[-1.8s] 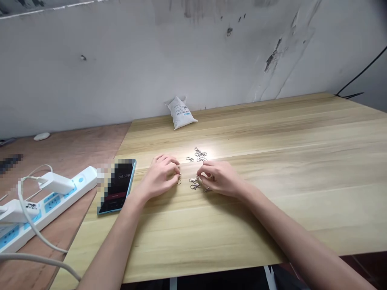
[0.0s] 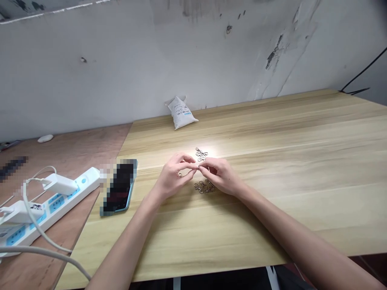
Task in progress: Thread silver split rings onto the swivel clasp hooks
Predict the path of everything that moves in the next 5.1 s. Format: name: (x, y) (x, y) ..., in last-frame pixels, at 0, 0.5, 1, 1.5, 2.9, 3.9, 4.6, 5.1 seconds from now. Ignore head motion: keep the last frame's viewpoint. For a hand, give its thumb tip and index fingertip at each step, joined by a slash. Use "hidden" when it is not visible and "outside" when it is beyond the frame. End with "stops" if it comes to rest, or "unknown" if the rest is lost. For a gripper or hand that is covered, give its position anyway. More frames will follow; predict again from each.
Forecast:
right hand: (200, 168)/(198, 172) (202, 169)/(201, 176) (203, 171)/(202, 177) (202, 171)/(201, 177) (202, 171)/(203, 178) (198, 168)/(197, 170) (200, 175)/(206, 183) (201, 169)/(199, 172)

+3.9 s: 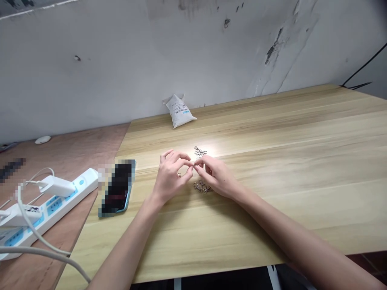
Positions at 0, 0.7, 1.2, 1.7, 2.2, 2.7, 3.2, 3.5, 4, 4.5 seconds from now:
silver swivel clasp hook: (193, 165) (197, 170) (197, 169) (201, 173) (202, 176) stops
silver swivel clasp hook: (201, 158) (201, 158) (201, 158) (201, 158) (201, 160) (197, 163) (193, 165) stops
left hand: (191, 166)/(193, 168) (194, 168)/(196, 170) (193, 171)/(194, 173) (183, 171)/(183, 174) (177, 175)/(177, 178) (187, 167)/(189, 162) (190, 167)/(192, 165) (189, 165)/(191, 165) (188, 164)/(191, 163) (190, 169)/(193, 169)
right hand: (196, 167)/(196, 170) (199, 175)/(205, 182) (200, 169)/(198, 172) (201, 169)/(204, 174) (202, 161)/(203, 160) (198, 165)/(199, 167) (195, 166)/(196, 170) (193, 168)/(194, 170) (197, 167)/(192, 167) (199, 166)/(197, 169)

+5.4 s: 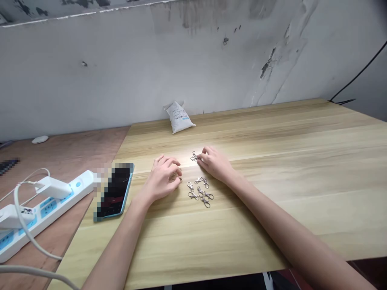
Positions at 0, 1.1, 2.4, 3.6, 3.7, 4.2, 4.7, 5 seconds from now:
silver swivel clasp hook: (198, 157) (192, 168) (191, 169) (191, 169) (191, 168) (191, 168) (190, 171) (193, 179)
left hand: (177, 176)/(180, 178) (190, 171)/(191, 171) (187, 169)/(189, 171) (188, 173)/(189, 175) (186, 175)/(188, 176) (175, 178)/(174, 180) (185, 173)/(187, 174) (185, 174)/(187, 176)
right hand: (199, 160)/(199, 161) (196, 169)/(193, 170) (194, 167)/(189, 162) (196, 169)/(193, 172) (193, 173)/(191, 175) (192, 172)/(194, 172) (193, 169)/(193, 173) (198, 181)/(191, 181)

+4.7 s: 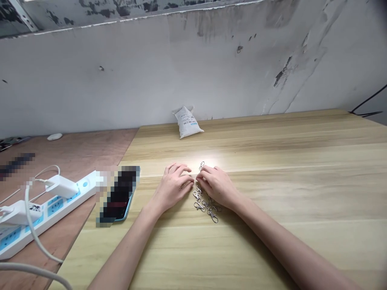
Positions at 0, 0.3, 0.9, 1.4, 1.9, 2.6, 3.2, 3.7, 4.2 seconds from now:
silver swivel clasp hook: (197, 179) (200, 188) (196, 186) (197, 184) (198, 185) (197, 180) stops
left hand: (191, 181)/(193, 182) (191, 182)/(193, 184) (184, 181)/(186, 184) (192, 184)/(195, 186) (196, 189)/(196, 189) (194, 180)/(197, 182) stops
right hand: (200, 177)/(199, 181) (205, 191)/(197, 189) (198, 189)/(196, 190) (207, 187)/(197, 187) (200, 186)/(198, 186) (199, 183)/(197, 180) (198, 185)/(195, 190) (200, 179)/(203, 185) (201, 177)/(203, 181)

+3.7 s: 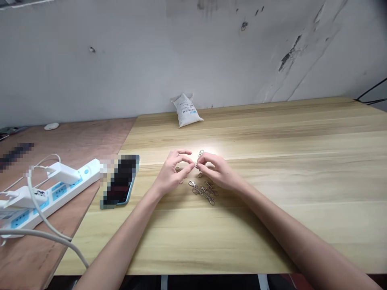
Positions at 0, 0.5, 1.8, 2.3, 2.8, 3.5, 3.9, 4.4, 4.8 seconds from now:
silver swivel clasp hook: (197, 167) (196, 166) (193, 171) (197, 166) (197, 172) (200, 174) stops
silver swivel clasp hook: (201, 153) (201, 153) (201, 153) (201, 153) (201, 153) (201, 158) (194, 162) (192, 162) (195, 164)
left hand: (194, 165)/(195, 167) (193, 167)/(194, 170) (190, 165)/(192, 167) (191, 165)/(193, 166) (182, 167)/(182, 170) (182, 169)/(183, 171) (192, 164)/(194, 165) (191, 163)/(193, 166) (194, 166)/(196, 171)
right hand: (198, 166)/(200, 171) (199, 164)/(200, 168) (197, 173)/(200, 175) (198, 169)/(201, 172) (196, 174)/(195, 176) (202, 158)/(202, 161) (195, 162)/(193, 165) (194, 165)/(194, 170) (197, 161)/(197, 169)

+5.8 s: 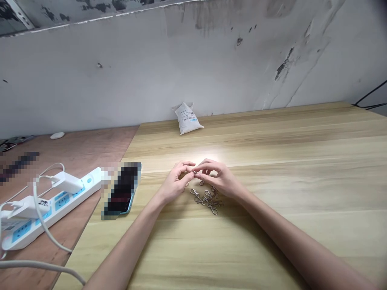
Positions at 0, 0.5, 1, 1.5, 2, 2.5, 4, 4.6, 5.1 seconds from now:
left hand: (195, 173)/(197, 179) (194, 172)/(194, 174) (195, 174)/(198, 175) (193, 173)/(196, 176) (192, 173)/(196, 176) (193, 173)/(196, 175) (191, 173)/(192, 176) (185, 168)/(188, 171) (189, 172)/(192, 174)

